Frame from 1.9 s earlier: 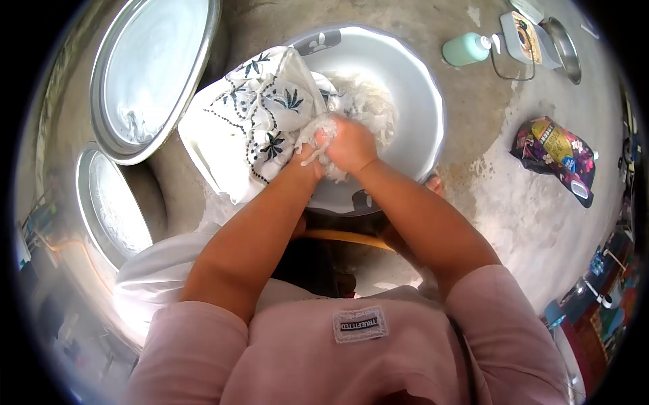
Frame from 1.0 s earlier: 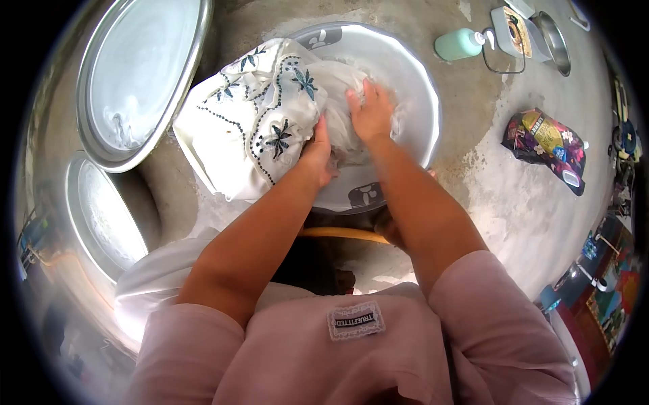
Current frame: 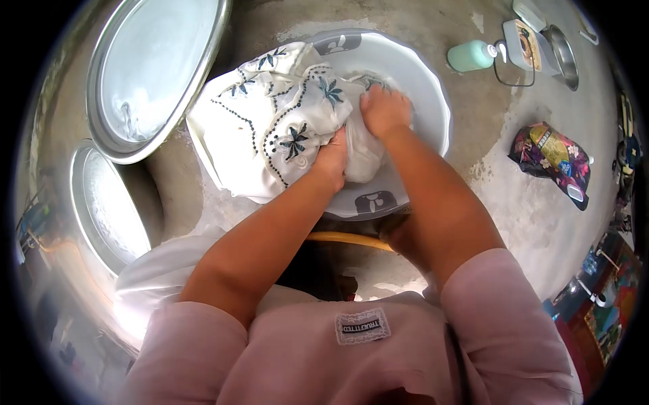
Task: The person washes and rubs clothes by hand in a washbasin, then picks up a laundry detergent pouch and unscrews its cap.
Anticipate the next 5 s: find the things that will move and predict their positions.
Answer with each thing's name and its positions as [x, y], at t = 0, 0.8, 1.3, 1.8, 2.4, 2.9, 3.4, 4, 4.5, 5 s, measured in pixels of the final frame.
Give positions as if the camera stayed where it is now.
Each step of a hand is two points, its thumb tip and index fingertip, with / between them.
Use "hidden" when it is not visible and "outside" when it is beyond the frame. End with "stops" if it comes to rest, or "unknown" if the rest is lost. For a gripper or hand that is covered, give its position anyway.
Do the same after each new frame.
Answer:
white garment with blue embroidery and sheer fabric: [286, 116] [289, 119] [272, 121] [271, 118] [277, 117] [279, 114] [290, 117] [286, 118] [287, 114] [282, 114]
left hand: [341, 118]/[349, 125] [342, 136]/[346, 155] [321, 128]/[341, 130] [321, 124]/[343, 124] [330, 137]/[344, 130] [326, 119]/[349, 126] [331, 131]/[335, 139] [327, 131]/[327, 140] [328, 125]/[346, 129] [317, 125]/[341, 136]
right hand: [360, 95]/[368, 92] [379, 98]/[375, 91] [328, 135]/[336, 133] [325, 146]/[335, 135] [321, 158]/[331, 144] [337, 120]/[332, 120] [368, 82]/[375, 77] [367, 97]/[375, 86] [359, 116]/[365, 103] [324, 148]/[338, 132]

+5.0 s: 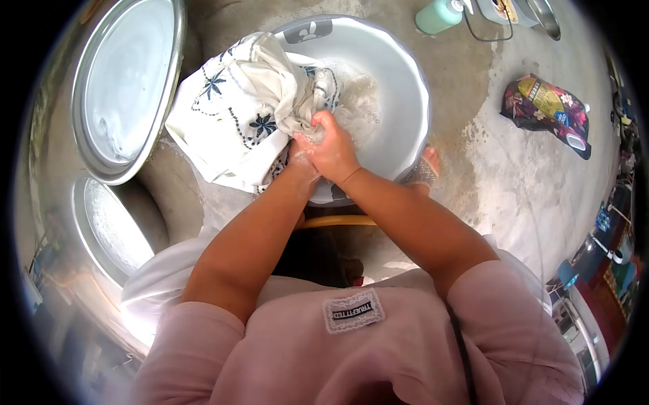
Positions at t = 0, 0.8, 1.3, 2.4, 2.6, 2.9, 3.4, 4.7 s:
left hand: [290, 110]/[319, 117] [310, 109]/[331, 119] [308, 116]/[316, 116] [299, 116]/[330, 122] [303, 115]/[331, 120] [297, 114]/[320, 123] [305, 115]/[316, 128] [298, 113]/[312, 124]
right hand: [297, 130]/[310, 113] [342, 91]/[352, 78] [321, 120]/[331, 108] [307, 135]/[315, 125] [327, 100]/[337, 92] [310, 128]/[313, 115] [339, 56]/[338, 50] [334, 90]/[341, 78]

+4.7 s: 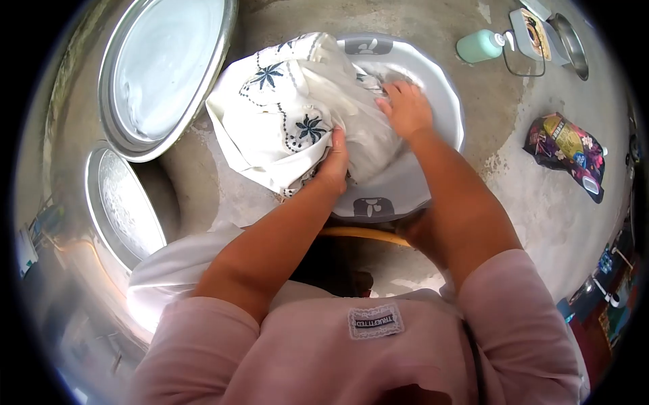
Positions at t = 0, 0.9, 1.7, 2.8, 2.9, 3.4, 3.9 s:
white garment with blue embroidery and sheer fabric: [299, 109] [293, 108] [309, 109] [309, 94] [306, 92] [322, 141] [311, 261]
left hand: [339, 123]/[349, 135] [334, 133]/[363, 128] [346, 119]/[365, 125] [352, 122]/[350, 120] [349, 123]/[344, 122] [371, 96]/[362, 99] outside/[431, 384]
right hand: [375, 105]/[383, 94] [346, 143]/[354, 139] [381, 97]/[390, 92] [395, 159]/[406, 139] [393, 161]/[403, 146] [430, 144]/[437, 134] [345, 223]/[380, 144]

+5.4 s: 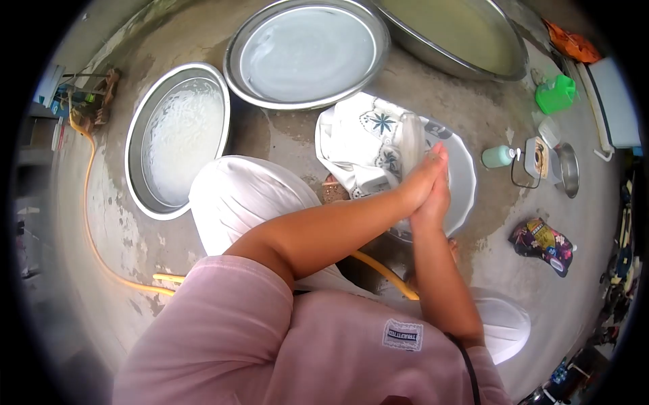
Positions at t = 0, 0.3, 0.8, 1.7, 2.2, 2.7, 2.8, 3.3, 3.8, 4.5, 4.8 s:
white garment with blue embroidery and sheer fabric: [373, 144] [369, 148] [369, 149] [385, 144] [384, 146] [379, 150] [377, 149] [373, 144] [379, 152] [415, 165] [419, 174]
left hand: [443, 154]/[442, 142] [448, 166]/[449, 155] [456, 169]/[454, 152] [447, 159]/[447, 157] [435, 155]/[435, 162] [449, 174]/[440, 165] [445, 167]/[435, 160] [441, 150]/[437, 152] [428, 156]/[440, 178] [406, 128]/[415, 129] [389, 109]/[386, 102]
right hand: [449, 160]/[440, 146] [452, 164]/[450, 150] [422, 166]/[416, 148] [465, 162]/[456, 152] [431, 170]/[421, 158] [432, 170]/[419, 158] [431, 172]/[417, 160] [441, 168]/[438, 161] [476, 186]/[471, 177] [556, 199]/[557, 190] [565, 204]/[567, 194]

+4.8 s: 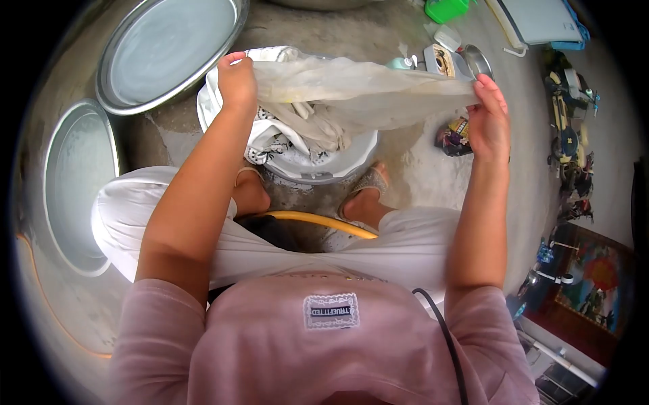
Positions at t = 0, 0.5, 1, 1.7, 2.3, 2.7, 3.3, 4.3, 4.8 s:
white garment with blue embroidery and sheer fabric: [299, 104] [279, 99] [290, 114] [308, 106] [296, 106] [290, 106] [279, 101] [274, 96] [302, 97]
left hand: [251, 56]/[247, 52] [362, 108]/[352, 88] [323, 52]/[321, 53] [323, 33]/[323, 27] [373, 163]/[369, 154] [374, 174]/[376, 168] [368, 136]/[372, 104] [340, 94]/[336, 93] outside
right hand: [480, 81]/[479, 73] [453, 71]/[439, 59] [410, 108]/[411, 76] [447, 63]/[432, 76] [453, 89]/[445, 72] [448, 93]/[440, 81] [439, 88]/[431, 82] [457, 77]/[445, 76] [467, 87]/[456, 79]

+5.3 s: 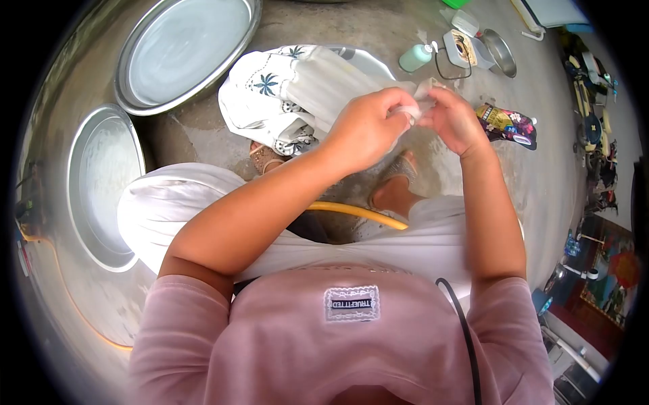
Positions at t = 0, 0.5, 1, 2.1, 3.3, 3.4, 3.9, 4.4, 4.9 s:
white garment with blue embroidery and sheer fabric: [304, 96] [315, 99] [302, 98] [302, 98] [331, 98] [330, 98] [341, 107] [338, 90] [334, 107]
left hand: [409, 113]/[409, 111] [403, 154]/[405, 150] [335, 90]/[373, 106] [339, 111]/[349, 117] [325, 50]/[339, 52] [311, 42]/[326, 43] [341, 61]/[352, 69] [337, 67]/[353, 73] [378, 98]/[368, 66]
right hand: [436, 79]/[419, 82] [457, 77]/[458, 74] [388, 118]/[380, 118] [399, 106]/[395, 98] [368, 110]/[370, 102] [402, 81]/[398, 75] [367, 96]/[353, 73] [339, 108]/[349, 71] [373, 112]/[375, 105]

